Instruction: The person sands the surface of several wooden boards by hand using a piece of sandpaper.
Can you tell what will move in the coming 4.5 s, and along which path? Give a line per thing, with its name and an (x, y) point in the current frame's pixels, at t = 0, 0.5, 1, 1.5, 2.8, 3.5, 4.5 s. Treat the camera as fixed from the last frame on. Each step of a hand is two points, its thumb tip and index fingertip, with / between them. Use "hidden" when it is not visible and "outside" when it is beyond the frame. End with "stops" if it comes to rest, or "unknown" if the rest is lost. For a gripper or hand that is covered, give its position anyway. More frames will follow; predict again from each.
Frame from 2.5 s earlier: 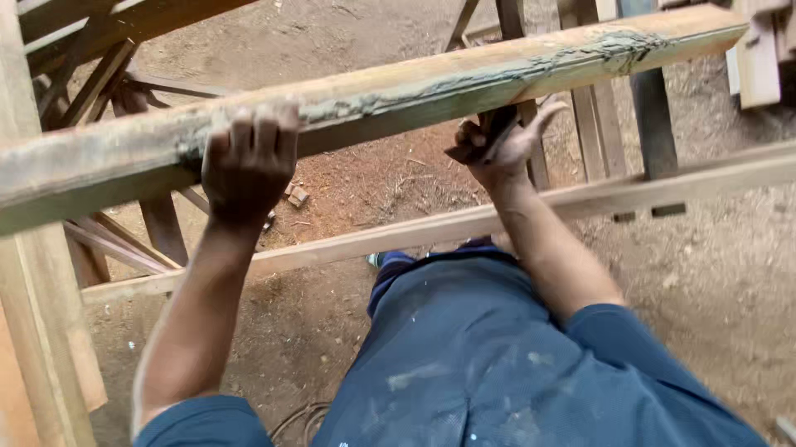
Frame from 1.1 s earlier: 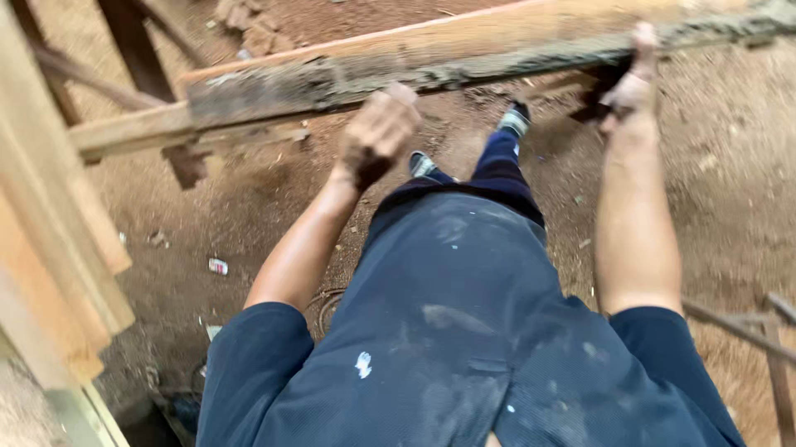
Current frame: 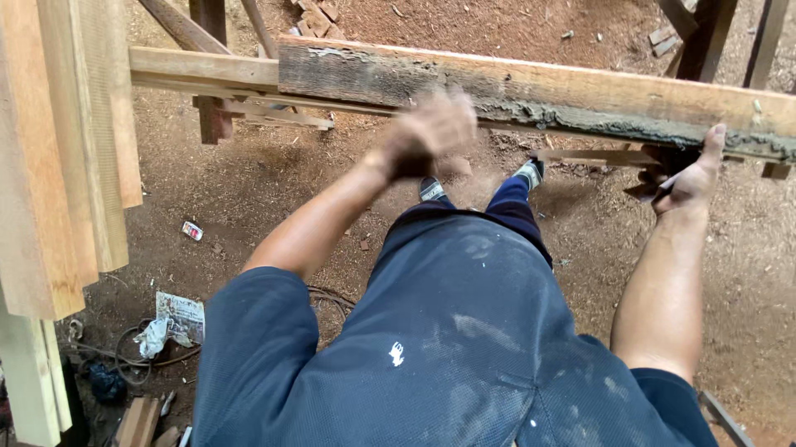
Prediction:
mud-crusted wooden board: (622, 106) (650, 116) (632, 82) (637, 84) (613, 94) (618, 91) (665, 89)
dark folded sandpaper: (657, 184) (668, 190) (672, 160) (665, 162) (659, 171) (663, 166) (730, 173)
left hand: (457, 135)/(471, 96) (422, 110)/(436, 96) (445, 110)/(439, 96) (546, 83)/(542, 43) (584, 79)/(569, 55) (608, 93)/(580, 49) (602, 56)/(560, 54)
right hand: (728, 127)/(680, 126) (748, 134)/(705, 137) (746, 93)/(693, 102) (740, 97)/(686, 109) (722, 107)/(671, 121) (728, 103)/(681, 121) outside/(719, 132)

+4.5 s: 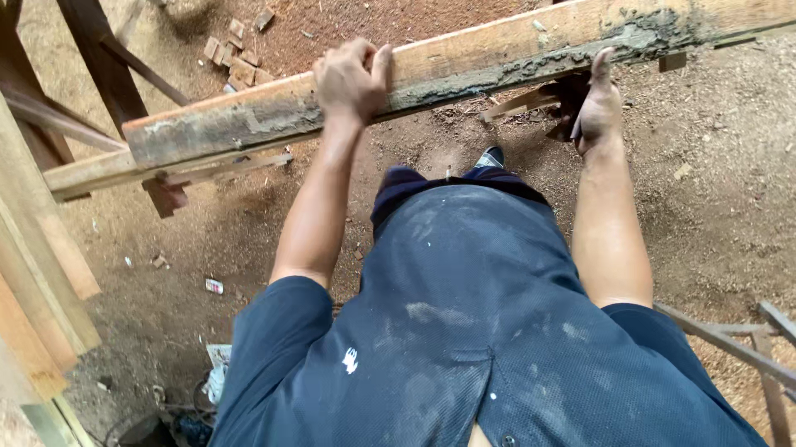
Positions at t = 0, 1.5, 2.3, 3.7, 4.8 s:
mud-crusted wooden board: (473, 62) (456, 65) (453, 67) (427, 80) (431, 72)
left hand: (395, 55)/(372, 61) (448, 97)/(413, 41) (470, 71)/(429, 37) (516, 24)/(486, 29) outside
right hand: (609, 57)/(557, 79) (588, 47)/(546, 80) (582, 51)/(549, 78) (605, 52)/(532, 77) (622, 51)/(528, 81)

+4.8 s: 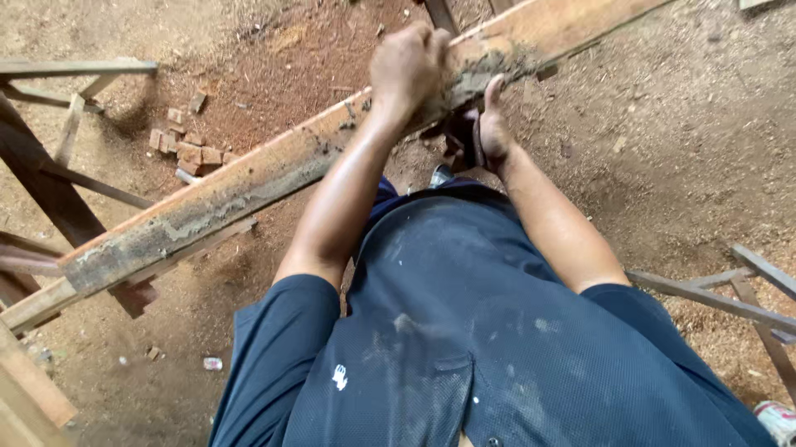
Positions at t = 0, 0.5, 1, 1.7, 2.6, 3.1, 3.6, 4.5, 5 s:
mud-crusted wooden board: (348, 130) (331, 129) (307, 143) (298, 135) (267, 156) (276, 147) (227, 165) (229, 166) (217, 174)
dark folded sandpaper: (471, 139) (634, 21) (474, 76) (281, 156) (388, 110) (375, 115) (374, 97) (495, 26) (491, 68)
left hand: (461, 43)/(441, 30) (333, 209)/(314, 187) (267, 192)/(202, 150) (261, 173)/(204, 141) (267, 204)/(204, 140) (296, 184)/(239, 111) (325, 176)/(265, 94) (326, 169)/(284, 97) (327, 170)/(282, 98)
right hand: (500, 82)/(436, 119) (599, 15)/outside (391, 101)/(419, 46) (247, 200)/(254, 137) (328, 138)/(353, 108) (314, 177)/(339, 96) (378, 58)/(398, 43) (405, 57)/(436, 34) (414, 85)/(453, 44)

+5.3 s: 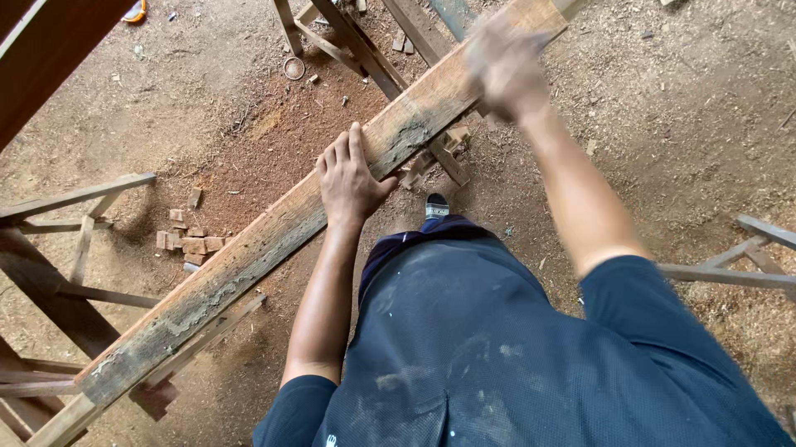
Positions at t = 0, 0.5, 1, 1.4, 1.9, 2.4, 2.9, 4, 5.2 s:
mud-crusted wooden board: (305, 209) (320, 210) (316, 208) (320, 219) (323, 207) (310, 203) (304, 211) (304, 211) (310, 196)
dark folded sandpaper: (512, 52) (536, 44) (533, 15) (555, 36) (559, 16) outside (527, 40) (385, 140) (400, 126)
left hand: (396, 181)/(349, 127) (408, 186)/(365, 129) (431, 183)/(368, 117) (442, 172)/(390, 116) (437, 136)/(397, 105) (402, 123)/(381, 103) (362, 124)/(350, 110) (409, 164)/(384, 135) (404, 129)/(400, 134)
right hand: (461, 76)/(497, 25) (467, 95)/(508, 17) (465, 67)/outside (499, 70)/outside (512, 65)/outside (520, 33)/outside (460, 113)/(465, 40) (419, 58)/(390, 50) (436, 88)/(436, 38)

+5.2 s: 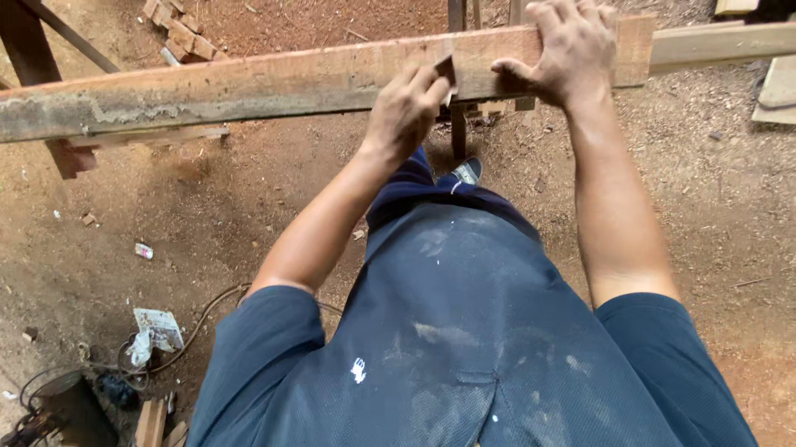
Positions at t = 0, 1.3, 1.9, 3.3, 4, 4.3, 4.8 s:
mud-crusted wooden board: (311, 81) (317, 80) (309, 83) (310, 77) (308, 71) (317, 73) (295, 85)
dark folded sandpaper: (442, 77) (416, 66) (492, 79) (345, 61) (492, 69) (264, 51) (158, 118)
left hand: (442, 83)/(435, 85) (405, 80)/(413, 83) (472, 94)/(480, 90) (354, 68)/(359, 65) (469, 77)/(489, 66) (292, 52)/(296, 37) (199, 104)/(217, 84)
right hand: (500, 66)/(537, 16) (504, 54)/(548, 41) (540, 24)/(546, 34) (552, 24)/(557, 33) (558, 7)/(561, 18) (555, 2)/outside outside

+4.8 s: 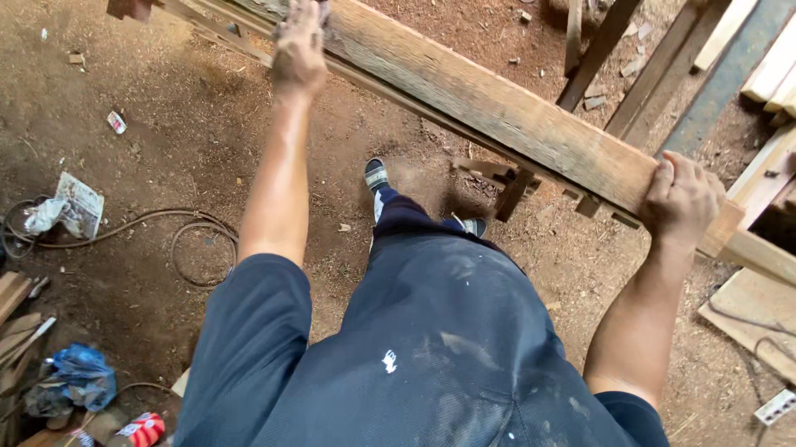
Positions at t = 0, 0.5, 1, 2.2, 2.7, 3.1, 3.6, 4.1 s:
mud-crusted wooden board: (429, 75) (448, 118) (461, 134) (468, 174) (476, 184) (464, 187) (462, 179) (458, 184)
dark folded sandpaper: (313, 12) (311, 38) (207, 0) (184, 8) (247, 65) (248, 51) (194, 2) (275, 93)
left hand: (364, 33)/(387, 27) (304, 36)/(323, 39) outside (181, 25)/(195, 0) (240, 55)/(246, 28) (230, 42)/(257, 24) (220, 40)/(243, 27) (273, 102)/(294, 91)
right hand: (671, 166)/(665, 160) (403, 136)/(443, 77) (394, 141)/(433, 67) (361, 134)/(382, 62) (355, 155)/(375, 64) (353, 154)/(377, 67) (356, 162)/(377, 76) (356, 156)/(382, 73)

